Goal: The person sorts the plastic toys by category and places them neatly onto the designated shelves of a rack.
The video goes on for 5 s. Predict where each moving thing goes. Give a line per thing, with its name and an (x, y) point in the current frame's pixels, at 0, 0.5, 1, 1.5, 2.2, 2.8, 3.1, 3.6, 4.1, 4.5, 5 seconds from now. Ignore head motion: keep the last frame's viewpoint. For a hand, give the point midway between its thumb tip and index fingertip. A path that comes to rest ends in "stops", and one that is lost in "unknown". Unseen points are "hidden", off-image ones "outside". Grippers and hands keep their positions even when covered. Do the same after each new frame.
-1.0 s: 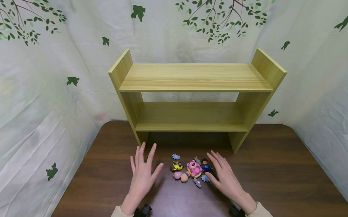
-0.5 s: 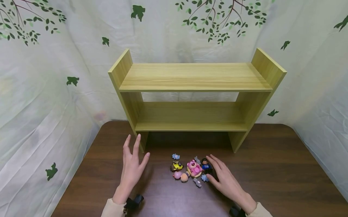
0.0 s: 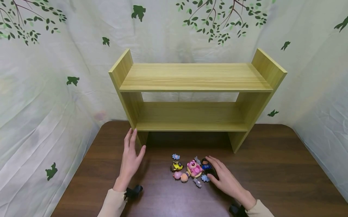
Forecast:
toy figure with blue shirt and black hair: (206, 166) (206, 166) (206, 166) (207, 168) (208, 168) (204, 164) (202, 162) (198, 160) (193, 158) (191, 156) (186, 152)
right hand: (202, 165) (201, 167) (201, 166) (201, 166) (202, 166) (197, 163) (195, 161) (190, 160) (187, 155) (184, 153) (181, 147)

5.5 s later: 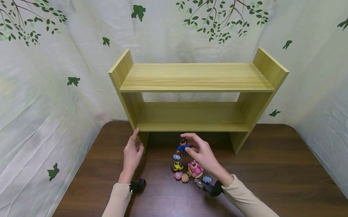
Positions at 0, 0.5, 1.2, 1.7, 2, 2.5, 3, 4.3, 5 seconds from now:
toy figure with blue shirt and black hair: (183, 147) (179, 143) (173, 136) (170, 133) (168, 131) (165, 127) (162, 124) (156, 120) (154, 118)
right hand: (178, 142) (175, 138) (168, 130) (165, 129) (163, 127) (161, 124) (158, 120) (151, 119) (149, 116)

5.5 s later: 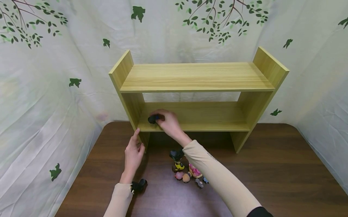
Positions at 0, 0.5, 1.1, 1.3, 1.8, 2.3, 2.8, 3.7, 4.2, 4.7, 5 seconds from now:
toy figure with blue shirt and black hair: (154, 119) (154, 119) (149, 123) (149, 123) (137, 176) stops
right hand: (149, 117) (149, 118) (147, 119) (147, 118) (148, 119) (150, 121) (149, 128) (165, 140) (173, 148) (176, 158) (176, 160)

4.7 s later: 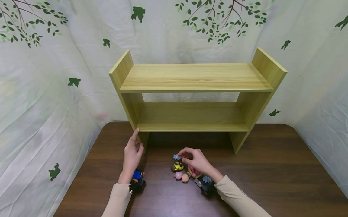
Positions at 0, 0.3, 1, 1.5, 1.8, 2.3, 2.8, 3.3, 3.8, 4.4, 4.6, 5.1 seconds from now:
right hand: (175, 158) (175, 160) (166, 162) (159, 167) (154, 171) (148, 175) (142, 177) (139, 179) (138, 180) stops

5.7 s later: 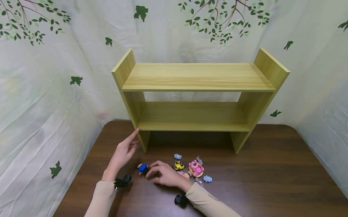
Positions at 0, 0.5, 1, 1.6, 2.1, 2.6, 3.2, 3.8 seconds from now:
toy figure with blue shirt and black hair: (144, 169) (143, 169) (147, 170) (151, 170) (152, 169) (155, 167) (159, 162) (162, 157)
right hand: (145, 178) (140, 172) (143, 172) (142, 171) (144, 173) (148, 168) (152, 159) (157, 153)

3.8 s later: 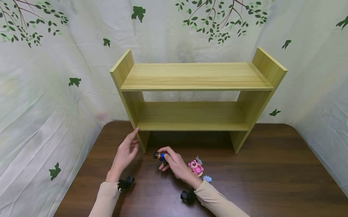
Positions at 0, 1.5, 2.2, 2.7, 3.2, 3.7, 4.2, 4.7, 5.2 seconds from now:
toy figure with blue shirt and black hair: (162, 157) (166, 151) (164, 144) (160, 137) (156, 130) (154, 126) (152, 124) (151, 123) (149, 122)
right hand: (156, 153) (160, 147) (160, 139) (156, 131) (152, 125) (149, 120) (147, 117) (146, 116) (144, 116)

